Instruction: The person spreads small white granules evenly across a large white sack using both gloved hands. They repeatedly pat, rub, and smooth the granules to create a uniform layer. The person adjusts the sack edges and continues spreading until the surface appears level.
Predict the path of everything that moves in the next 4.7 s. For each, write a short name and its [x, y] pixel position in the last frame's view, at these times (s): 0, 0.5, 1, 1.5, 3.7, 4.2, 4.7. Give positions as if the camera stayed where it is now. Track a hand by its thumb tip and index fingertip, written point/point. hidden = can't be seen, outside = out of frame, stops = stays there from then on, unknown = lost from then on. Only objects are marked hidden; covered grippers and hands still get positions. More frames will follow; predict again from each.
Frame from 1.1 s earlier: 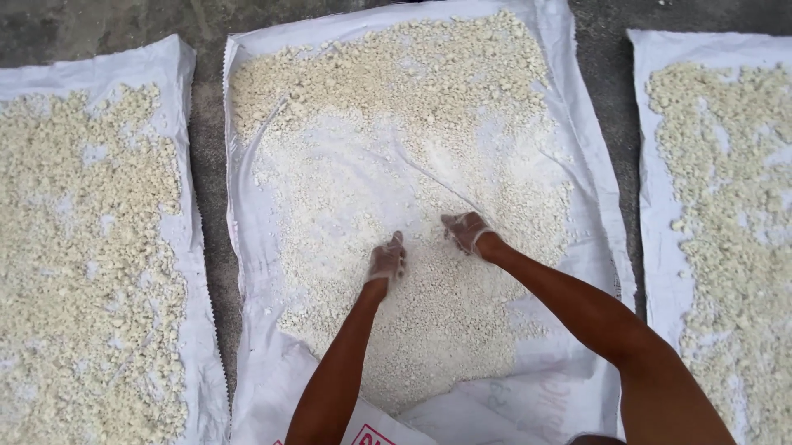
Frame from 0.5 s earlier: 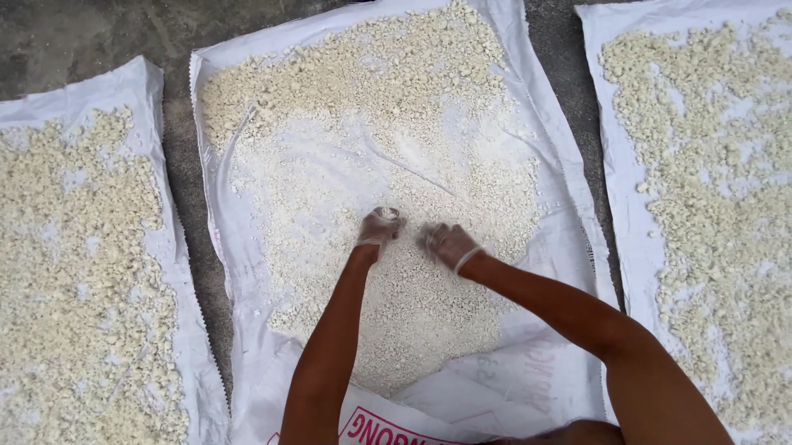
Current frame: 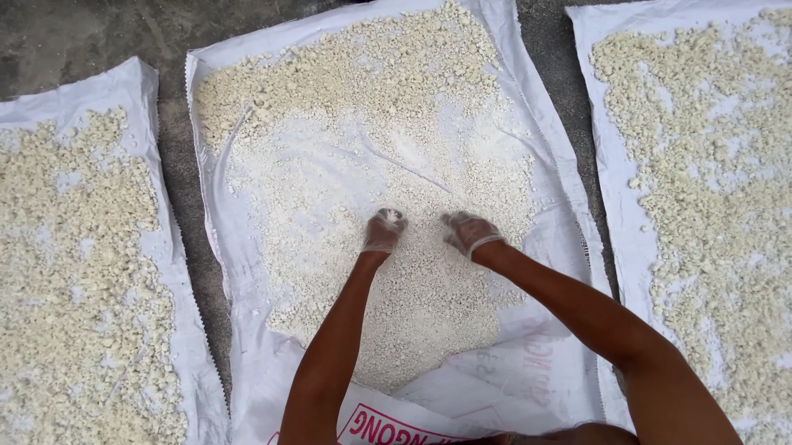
white woven sack with red lettering: [394, 230] [394, 230] [394, 230] [387, 205] [406, 195] [415, 185] [402, 185]
pile of white granules: [374, 198] [381, 194] [379, 193] [375, 179] [391, 185] [396, 177] [382, 179]
left hand: [407, 216]/[400, 218] [429, 218]/[424, 204] [389, 218]/[388, 221] [348, 214]/[349, 192] [231, 145]/[208, 134] [202, 112]/[204, 124] [181, 113]/[178, 111]
right hand: [441, 241]/[443, 223] [472, 260]/[476, 246] [505, 255]/[517, 235] [583, 289]/[586, 290] [517, 46]/[512, 41] [524, 32]/[526, 19] [518, 21]/[523, 15]

